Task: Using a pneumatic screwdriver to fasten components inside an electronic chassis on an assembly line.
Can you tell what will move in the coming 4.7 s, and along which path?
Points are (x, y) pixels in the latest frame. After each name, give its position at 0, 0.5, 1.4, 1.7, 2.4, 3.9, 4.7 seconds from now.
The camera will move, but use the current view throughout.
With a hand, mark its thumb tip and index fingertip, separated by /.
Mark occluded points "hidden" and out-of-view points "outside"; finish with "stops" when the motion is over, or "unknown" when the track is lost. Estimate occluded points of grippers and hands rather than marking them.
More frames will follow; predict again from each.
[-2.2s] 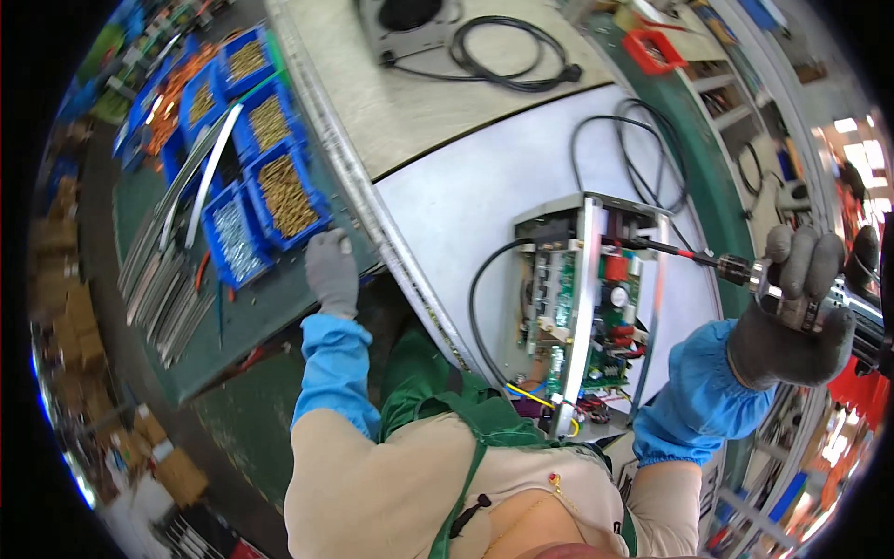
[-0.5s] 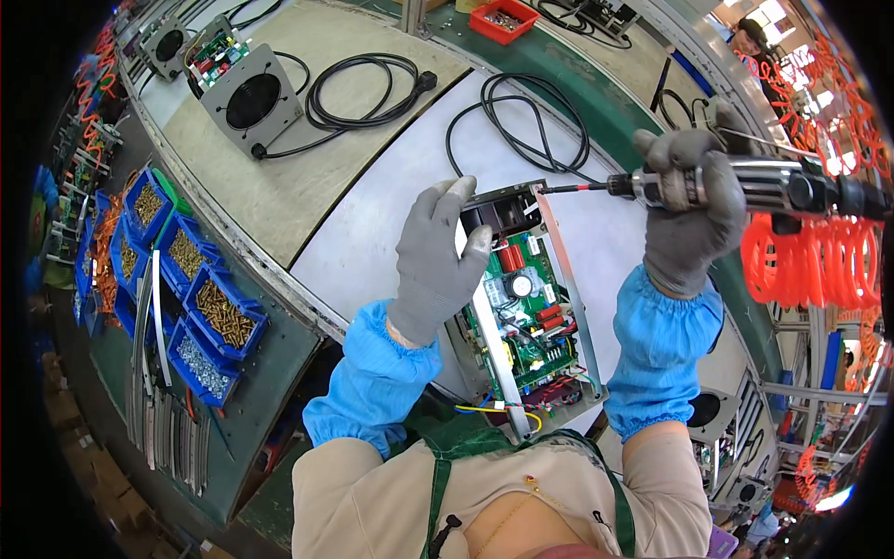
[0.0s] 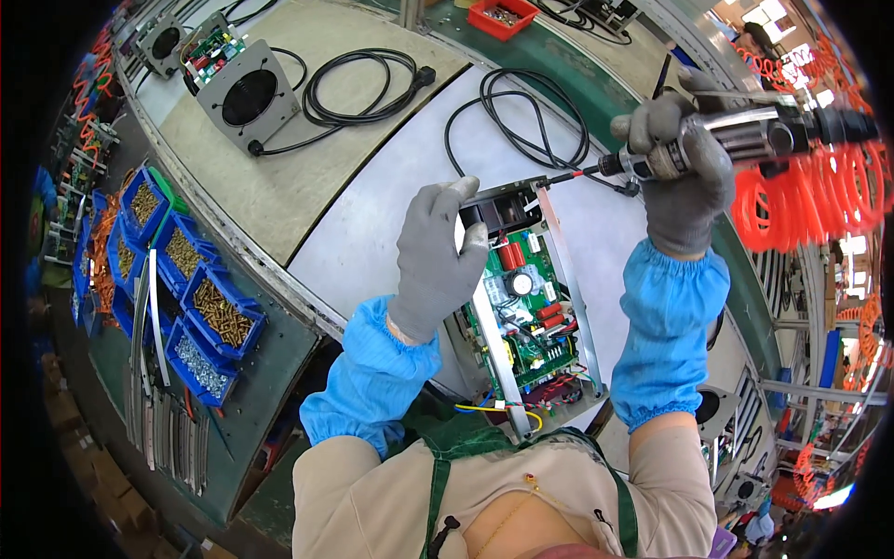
pneumatic screwdriver: (712, 144) (676, 81) (680, 105) (674, 84) (670, 91) (704, 510) (646, 522)
electronic chassis with two rails: (524, 307) (524, 307) (524, 307) (524, 307) (524, 307) (545, 312) (606, 350)
white pallet board: (482, 245) (482, 245) (482, 245) (482, 245) (482, 245) (547, 296) (578, 322)
black power cord: (524, 122) (524, 122) (524, 122) (524, 122) (524, 122) (527, 144) (516, 140)
left hand: (473, 232)/(470, 185) (474, 232)/(470, 187) (488, 230)/(491, 181) (512, 230)/(513, 185) (385, 322)/(383, 313) (338, 273)/(318, 258) (376, 310)/(380, 303)
right hand: (699, 133)/(677, 67) (646, 71)/(612, 64) (633, 102)/(605, 69) (621, 89)/(599, 65) (623, 88)/(597, 73) (712, 542)/(733, 516) (621, 552)/(617, 510)

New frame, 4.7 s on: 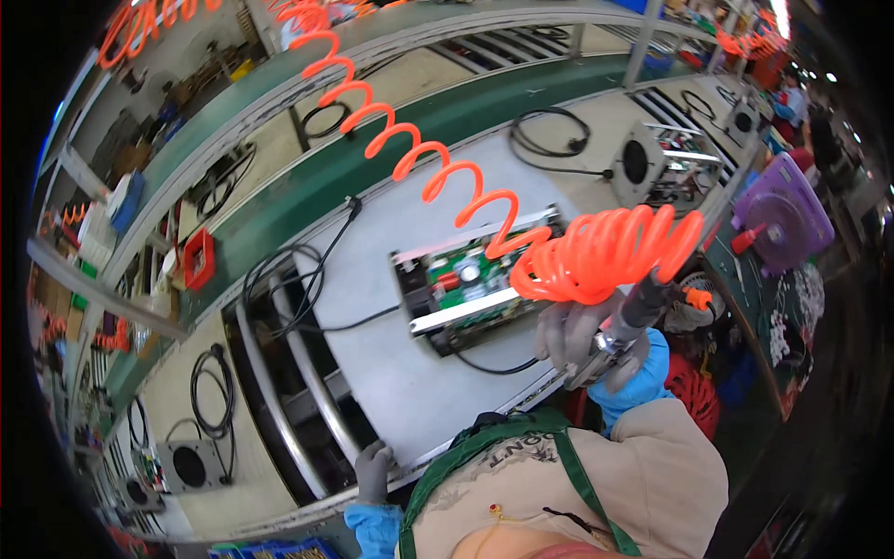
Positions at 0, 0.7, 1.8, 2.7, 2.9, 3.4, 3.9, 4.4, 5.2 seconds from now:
pneumatic screwdriver: (615, 335) (616, 309) (552, 300) (533, 271) (527, 271) (520, 280) (519, 277) (475, 318) (532, 264)
electronic chassis with two rails: (475, 282) (597, 209) stops
white pallet board: (440, 300) (524, 227) stops
electronic chassis with purple panel: (182, 465) (182, 465) (182, 465) (180, 471) (194, 464) (250, 420) (304, 374) (320, 377) (337, 383)
beige pallet board: (210, 433) (210, 433) (210, 433) (219, 440) (236, 439) (299, 414) (342, 382) stops
black power cord: (291, 286) (349, 272) (528, 145) stops
left hand: (386, 451)/(387, 444) (393, 316)/(376, 287) (404, 302)/(396, 289) (225, 473)/(222, 480) (251, 464)/(240, 470) (330, 419)/(315, 424) (297, 460)/(277, 458) (307, 446)/(285, 443) (340, 475)/(318, 473)
right hand: (630, 383)/(580, 364) (624, 341)/(600, 318) (561, 322)/(563, 305) (499, 240)/(502, 240) (506, 223)/(501, 220) (499, 247)/(494, 233) (521, 290)/(512, 259) (395, 373)/(373, 331) (563, 283)/(531, 273)

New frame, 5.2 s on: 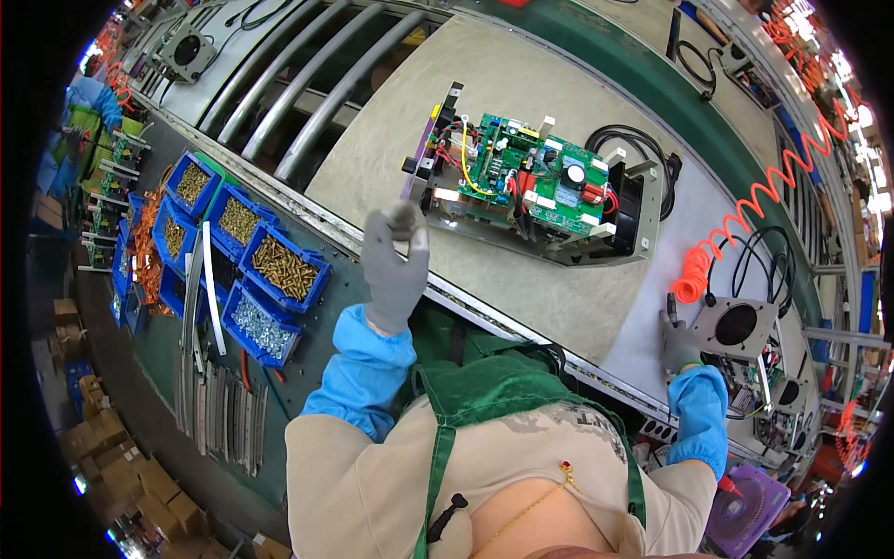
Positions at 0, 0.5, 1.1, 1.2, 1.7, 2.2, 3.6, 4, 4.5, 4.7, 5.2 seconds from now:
pneumatic screwdriver: (672, 310) (657, 335) (589, 368) (579, 362) (530, 335) (483, 334) (471, 329) (475, 325) (563, 330) (580, 346) (616, 363)
long metal rail: (211, 289) (211, 289) (211, 289) (211, 289) (211, 289) (211, 289) (211, 289) (217, 287) (196, 259) (309, 237) (362, 252)
brass screw: hidden hidden hidden hidden hidden (367, 239) (369, 214) (379, 195) hidden hidden hidden
left hand: (425, 233)/(411, 208) (592, 350)/(599, 320) (584, 350)/(586, 345) (569, 351)/(575, 342) (281, 246)/(277, 239) (355, 248)/(365, 233) (236, 258)/(225, 247) (219, 286)/(213, 285) (193, 256)/(170, 238) (302, 241)/(299, 217) (360, 251)/(359, 239)
right hand: (667, 345)/(664, 312) (660, 327)/(664, 298) (600, 391)/(602, 330) (582, 389)/(571, 333) (561, 354)/(527, 342) (509, 380)/(486, 294) (492, 378)/(474, 285) (490, 369)/(484, 281) (566, 379)/(572, 271) (586, 392)/(590, 288) (622, 419)/(626, 315)

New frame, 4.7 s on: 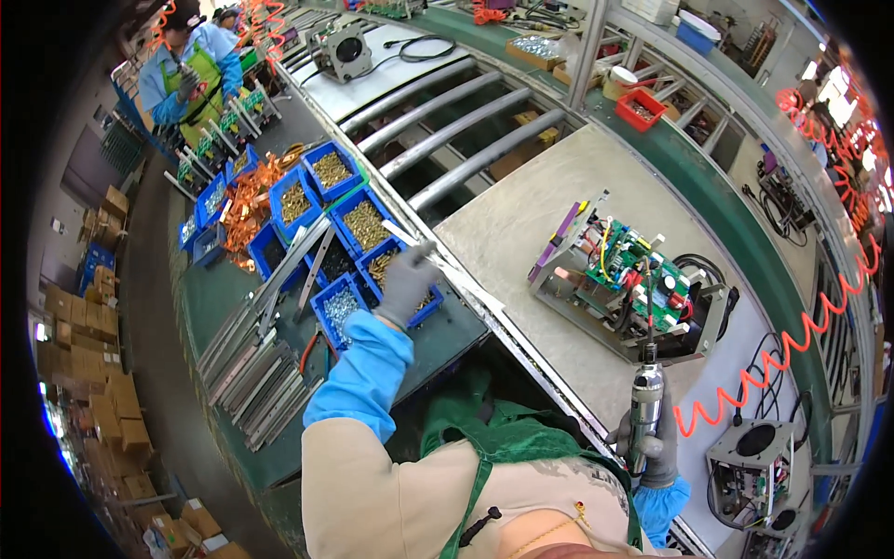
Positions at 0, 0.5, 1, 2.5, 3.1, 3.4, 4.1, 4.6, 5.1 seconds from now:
pneumatic screwdriver: (645, 408) (665, 429) (700, 475) (661, 467) (642, 448) (618, 463) (605, 452) (613, 435) (633, 444)
long metal rail: (441, 266) (482, 296) (627, 343) (635, 287) (649, 292) (645, 291) (640, 290) (633, 280) (645, 293)
left hand: (432, 266)/(434, 247) (477, 295)/(478, 286) (629, 354)/(661, 340) (643, 301)/(650, 295) (651, 309)/(659, 297) (650, 309)/(658, 298) (646, 305)/(660, 294) (641, 298)/(653, 287) (615, 324)/(642, 303)
right hand: (645, 440)/(656, 374) (666, 468)/(676, 401) (688, 505)/(708, 451) (647, 493)/(668, 448) (638, 471)/(645, 438) (618, 485)/(625, 447) (605, 469)/(621, 426) (594, 444)/(641, 416) (652, 459)/(634, 427)

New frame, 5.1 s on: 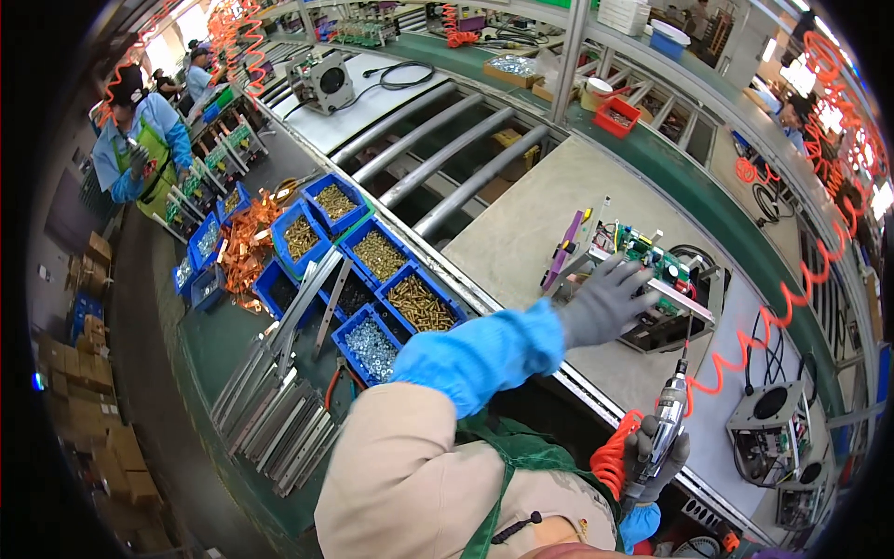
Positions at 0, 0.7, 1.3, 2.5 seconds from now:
left hand: (632, 318)/(655, 294) (373, 280)/(373, 277) (357, 316)/(352, 316) (654, 287)/(659, 272)

